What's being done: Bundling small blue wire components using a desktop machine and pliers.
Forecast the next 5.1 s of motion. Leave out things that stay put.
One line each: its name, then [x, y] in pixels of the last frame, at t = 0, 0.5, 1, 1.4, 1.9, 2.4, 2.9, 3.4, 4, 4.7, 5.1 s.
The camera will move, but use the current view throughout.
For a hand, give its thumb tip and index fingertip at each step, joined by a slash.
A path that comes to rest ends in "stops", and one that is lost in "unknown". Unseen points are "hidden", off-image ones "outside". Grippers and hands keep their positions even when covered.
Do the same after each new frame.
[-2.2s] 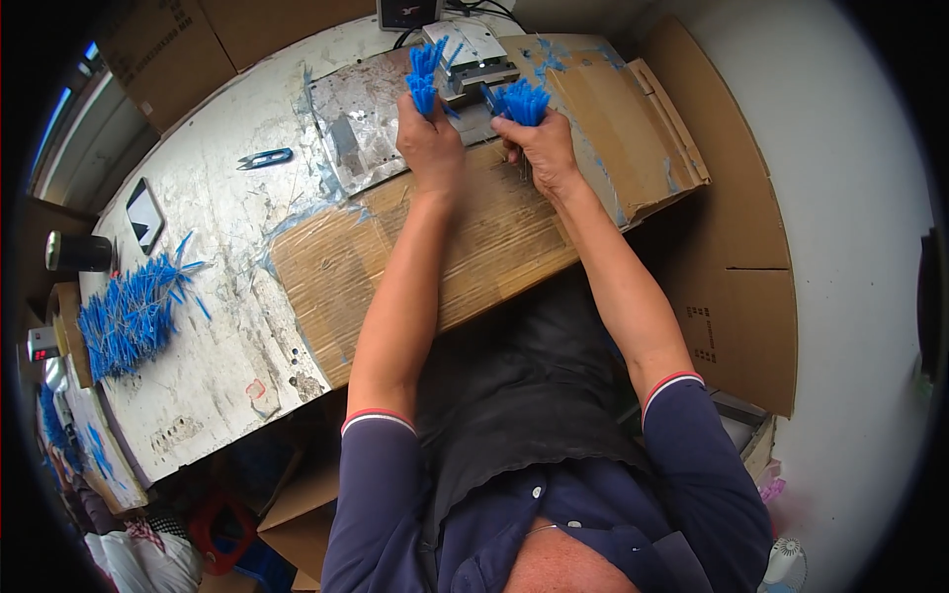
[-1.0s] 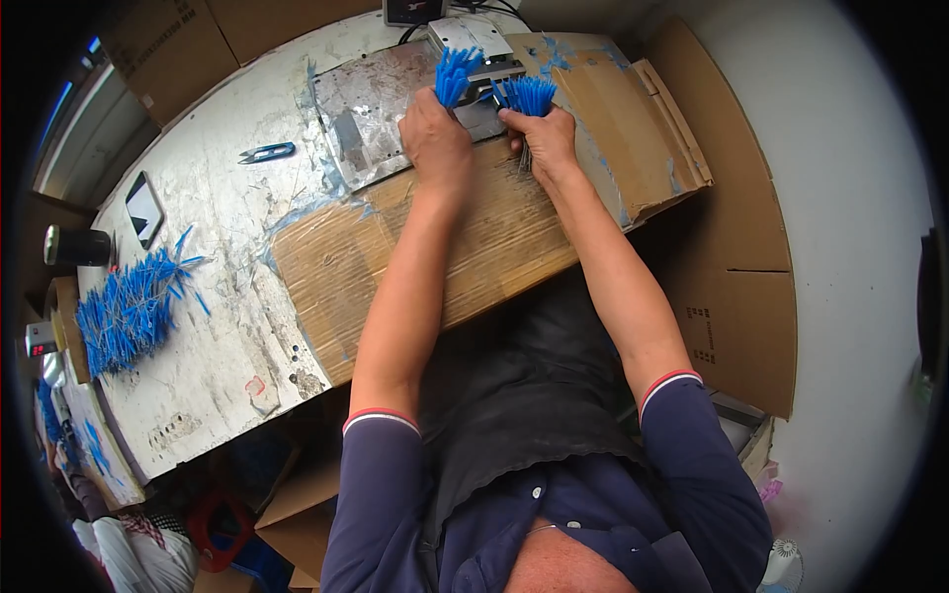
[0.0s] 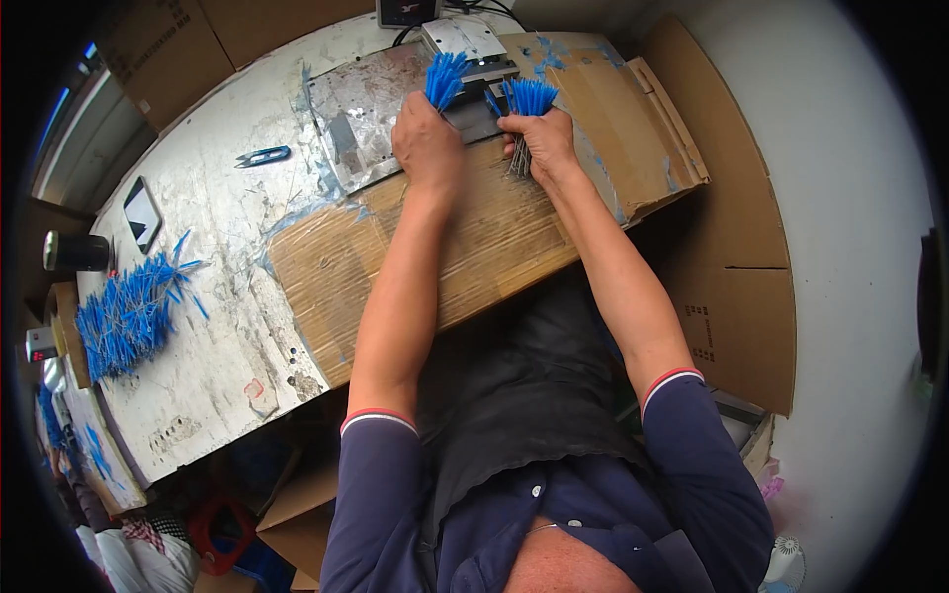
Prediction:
bundle of blue-tipped wires: [442, 85] [448, 85] [465, 93] [455, 90] [444, 83] [462, 90] [463, 92] [448, 87] [453, 87] [471, 96] [445, 86]

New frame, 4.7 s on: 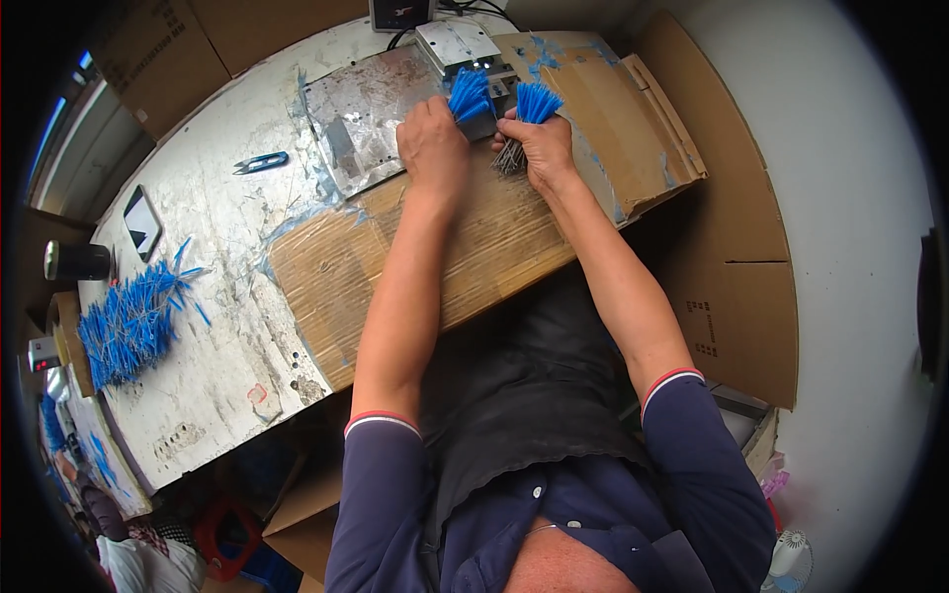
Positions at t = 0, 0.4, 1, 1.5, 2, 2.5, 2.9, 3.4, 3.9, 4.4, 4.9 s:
bundle of blue-tipped wires: [467, 98] [440, 89] [440, 90] [458, 93] [461, 96] [448, 90] [459, 91] [429, 84] [413, 83] [431, 86] [455, 91]
bundle of blue-tipped wires: [532, 111] [526, 107] [525, 107] [533, 98] [530, 109] [525, 111] [505, 118] [526, 107] [522, 104] [523, 103] [528, 108]
left hand: [444, 117]/[443, 105] [429, 116]/[423, 103] [429, 114]/[423, 100] [441, 118]/[439, 103] [442, 119]/[442, 104] [436, 117]/[432, 102] [460, 104]/[451, 97] [444, 99]/[437, 98] [426, 94]/[417, 96] [428, 106]/[417, 99] [439, 117]/[436, 105]
right hand: [498, 122]/[508, 116] [495, 121]/[504, 117] [493, 117]/[502, 115] [502, 102]/[506, 98] [503, 120]/[508, 113] [501, 124]/[507, 120] [479, 136]/[484, 129] [493, 121]/[502, 120] [492, 113]/[502, 114] stops

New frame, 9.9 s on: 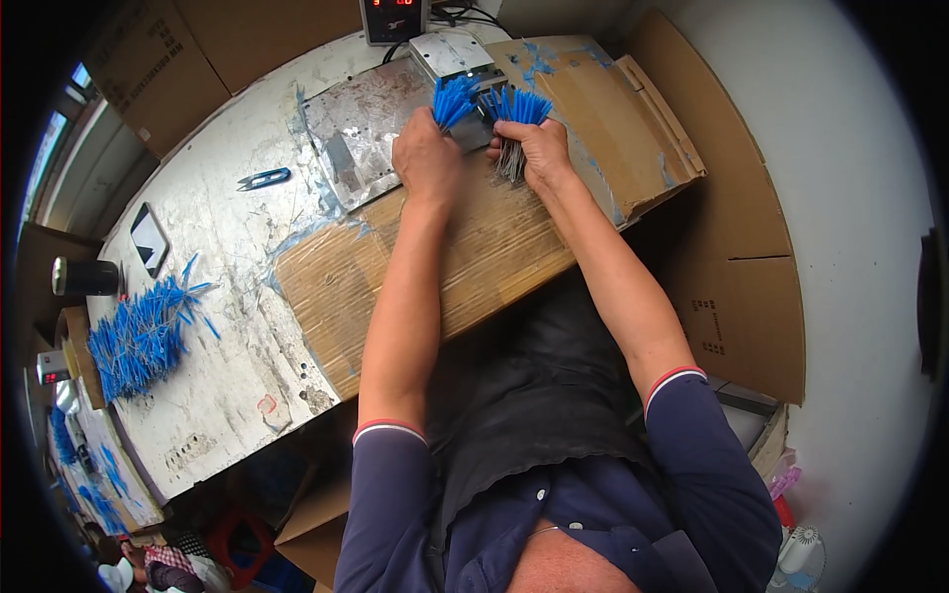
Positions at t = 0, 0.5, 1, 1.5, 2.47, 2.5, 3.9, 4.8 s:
bundle of blue-tipped wires: [451, 104] [450, 105] [431, 101] [448, 105] [429, 103] [428, 103] [442, 107] [449, 107]

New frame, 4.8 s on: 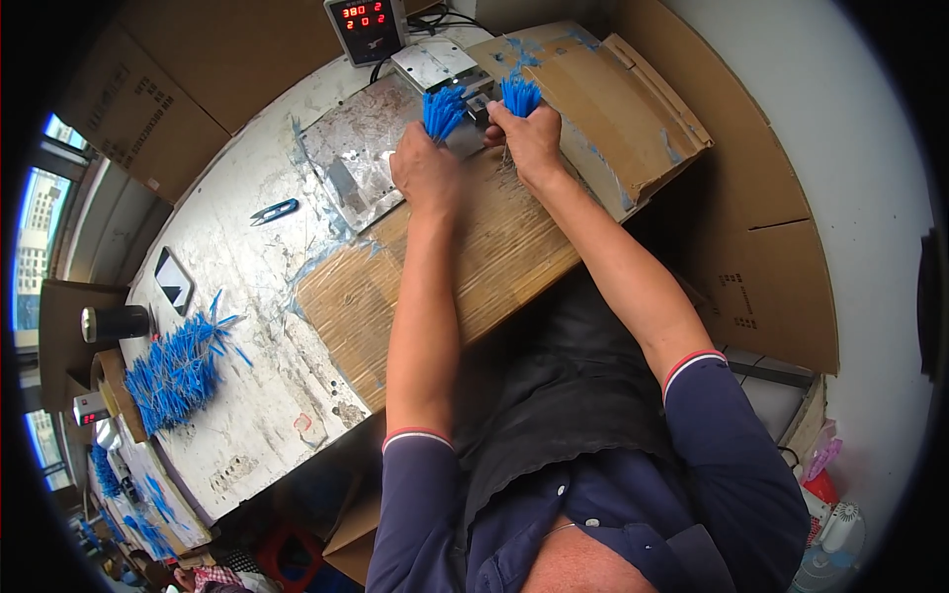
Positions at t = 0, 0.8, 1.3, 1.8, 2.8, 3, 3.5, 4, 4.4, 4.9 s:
bundle of blue-tipped wires: [440, 116] [438, 115] [366, 128] [376, 135] [375, 128] [387, 125] [442, 116] [449, 117] [415, 115] [435, 114]
bundle of blue-tipped wires: [520, 107] [522, 121] [511, 126] [502, 128] [501, 113] [501, 113] [511, 118] [516, 116] [506, 107] [506, 113]
left hand: [432, 144]/[426, 133] [429, 146]/[423, 137] [402, 129]/[403, 126] [411, 133]/[405, 128] [394, 129]/[393, 126] [399, 128]/[392, 127] [429, 141]/[425, 126] [432, 141]/[431, 133] [412, 137]/[407, 133] [424, 138]/[416, 131]
right hand: [491, 108]/[495, 113] [501, 125]/[501, 132] [489, 130]/[495, 134] [482, 134]/[490, 135] [477, 134]/[490, 132] [477, 132]/[489, 132] [488, 129]/[492, 129] [487, 137]/[495, 135] [478, 126]/[487, 126] [483, 124]/[488, 124]

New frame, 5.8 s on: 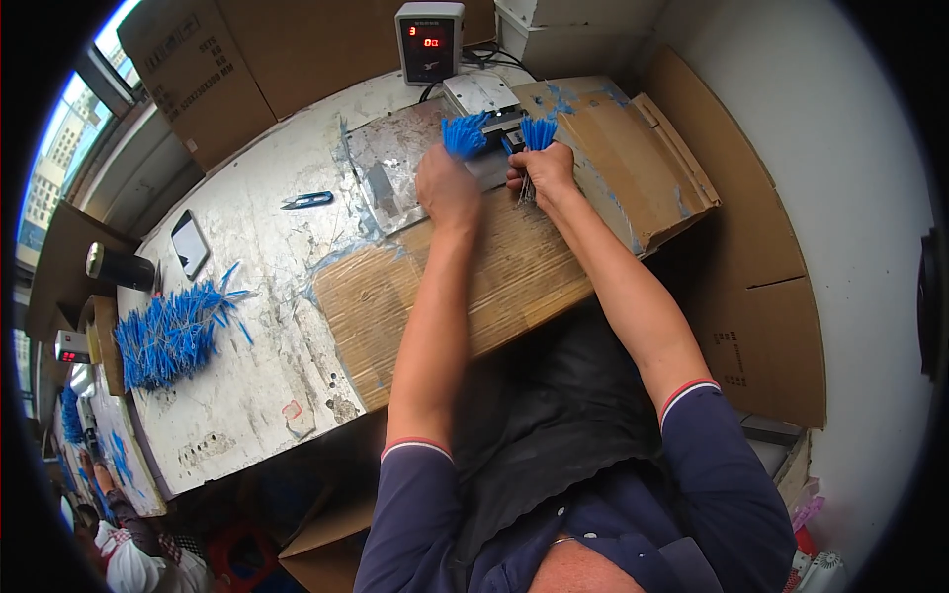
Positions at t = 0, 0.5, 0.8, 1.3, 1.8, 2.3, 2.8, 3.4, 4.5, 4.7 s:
bundle of blue-tipped wires: [463, 139] [474, 142] [477, 141] [468, 140] [469, 139] [477, 141] [482, 141] [470, 141] [482, 143] [485, 144]
bundle of blue-tipped wires: [537, 142] [537, 146] [541, 152] [542, 152] [537, 146] [543, 154] [549, 161] [539, 150] [556, 156] [557, 158]
right hand: [509, 156]/[518, 156] [517, 152]/[519, 151] [516, 160]/[524, 156] [518, 163]/[524, 160] [513, 156]/[518, 153] [519, 163]/[523, 158] [524, 167]/[528, 162] [514, 160]/[522, 153] [535, 160]/[536, 158] [535, 163]/[535, 162]

